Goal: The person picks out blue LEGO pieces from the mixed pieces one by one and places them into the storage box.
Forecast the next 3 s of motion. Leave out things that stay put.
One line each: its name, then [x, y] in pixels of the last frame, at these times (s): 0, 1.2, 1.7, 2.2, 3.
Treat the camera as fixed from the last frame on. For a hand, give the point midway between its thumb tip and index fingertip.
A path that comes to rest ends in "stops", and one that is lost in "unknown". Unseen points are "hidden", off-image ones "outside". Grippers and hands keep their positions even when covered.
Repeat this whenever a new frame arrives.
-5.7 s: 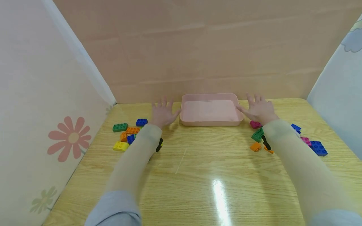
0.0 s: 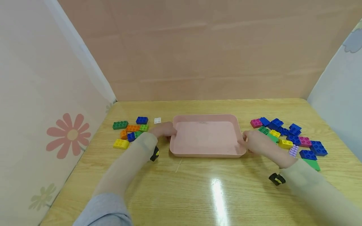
right hand: [245, 144] [283, 120] unknown

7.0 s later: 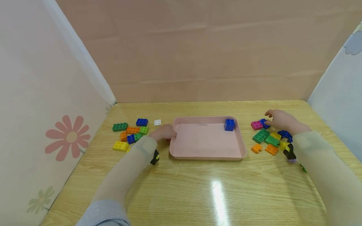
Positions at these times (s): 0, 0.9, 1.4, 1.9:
flat blue LEGO piece: [265, 124] [265, 121] [269, 116] hidden

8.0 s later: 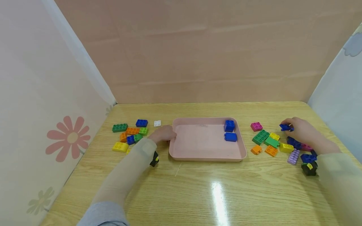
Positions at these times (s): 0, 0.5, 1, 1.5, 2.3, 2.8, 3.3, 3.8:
blue star-shaped LEGO piece: [286, 127] [273, 117] [254, 123] [236, 134] [233, 144] stops
right hand: [289, 129] [276, 120] [256, 126] [239, 138] [234, 149] [235, 150] [235, 148] [240, 140]

